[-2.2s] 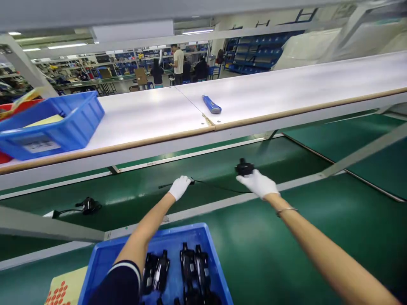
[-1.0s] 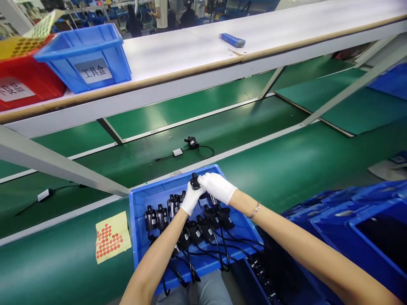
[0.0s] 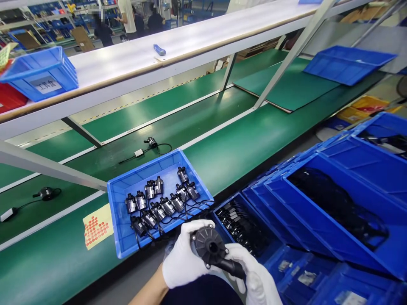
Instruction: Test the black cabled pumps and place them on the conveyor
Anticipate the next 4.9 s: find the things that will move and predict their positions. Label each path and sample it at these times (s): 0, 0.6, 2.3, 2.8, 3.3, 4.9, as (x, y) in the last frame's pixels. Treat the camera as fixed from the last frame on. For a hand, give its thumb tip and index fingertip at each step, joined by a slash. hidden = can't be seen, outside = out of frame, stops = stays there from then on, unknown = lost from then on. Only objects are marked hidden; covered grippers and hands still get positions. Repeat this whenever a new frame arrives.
black cabled pump: (211, 246) (227, 250) hidden (297, 74) (190, 116) (137, 157)
black cabled pump: (183, 175) (183, 175) (183, 175) (183, 175) (183, 175) (206, 229)
left hand: (219, 274)/(203, 228) (236, 276)/(218, 232) (216, 193)/(226, 223) (182, 156)/(185, 170) (181, 126)/(178, 127) (213, 252)/(198, 211)
right hand: (248, 272)/(215, 261) (247, 250)/(237, 257) unknown

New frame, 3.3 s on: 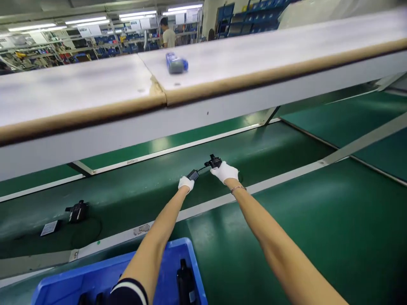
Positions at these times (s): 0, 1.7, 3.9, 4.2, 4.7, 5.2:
black cabled pump: (214, 162) (86, 223) stops
black cabled pump: (186, 281) hidden hidden hidden outside (338, 210)

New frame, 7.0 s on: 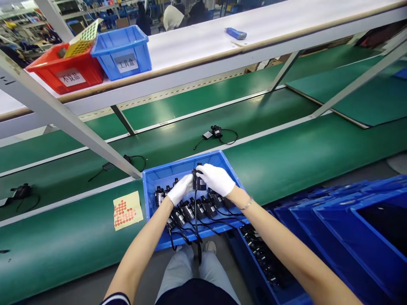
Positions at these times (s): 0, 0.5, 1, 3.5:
black cabled pump: (200, 178) (245, 247) (277, 302) (261, 283)
left hand: (192, 175)/(196, 178) (232, 239)/(292, 266) outside/(304, 283) outside/(257, 261)

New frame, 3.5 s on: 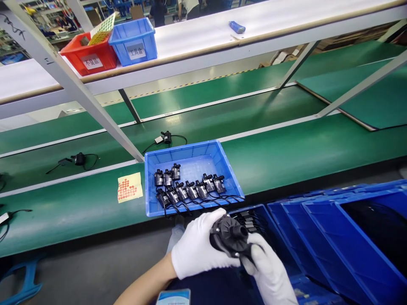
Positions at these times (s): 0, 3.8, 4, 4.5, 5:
black cabled pump: (230, 236) hidden (183, 123) stops
black cabled pump: (176, 172) (176, 172) (176, 172) (177, 167) (205, 200)
left hand: (241, 264)/(225, 214) (184, 132)/(184, 129) (160, 169)/(160, 169) (176, 161)/(176, 161) (189, 182)/(217, 198)

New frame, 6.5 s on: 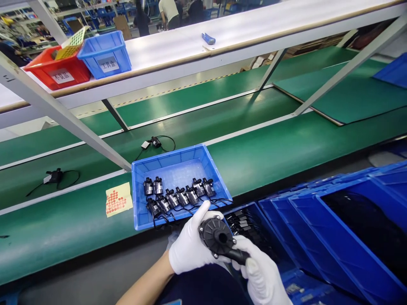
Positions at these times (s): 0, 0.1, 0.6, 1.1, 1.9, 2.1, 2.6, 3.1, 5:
black cabled pump: (218, 236) (214, 235) (212, 235) (220, 232) (217, 227) (217, 172) (216, 129) (216, 112) (169, 141)
black cabled pump: (158, 186) (158, 186) (158, 186) (158, 186) (158, 186) (158, 186) (158, 186) hidden (203, 225)
left hand: (233, 264)/(210, 200) (228, 262)/(206, 198) (229, 261)/(205, 199) (178, 213)/(189, 208) (206, 230)/(224, 205) (208, 190)/(243, 189) (197, 192)/(205, 213) unknown
right hand: (244, 256)/(224, 250) (240, 256)/(222, 250) (231, 249)/(221, 246) (238, 211)/(241, 235) (206, 242)/(210, 220) unknown

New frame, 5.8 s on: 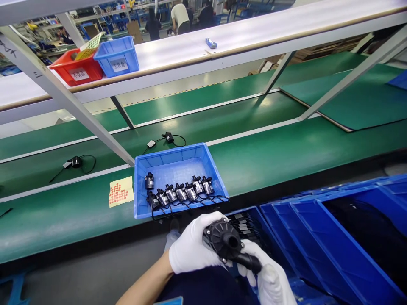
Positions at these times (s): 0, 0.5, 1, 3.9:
black cabled pump: (224, 240) (207, 232) (201, 229) (187, 216)
left hand: (239, 274)/(226, 231) (215, 256)/(210, 212) (207, 264)/(204, 210) (175, 214)/(198, 196)
right hand: (264, 265)/(226, 253) (238, 255)/(210, 243) (228, 256)/(203, 244) (185, 228)/(193, 223)

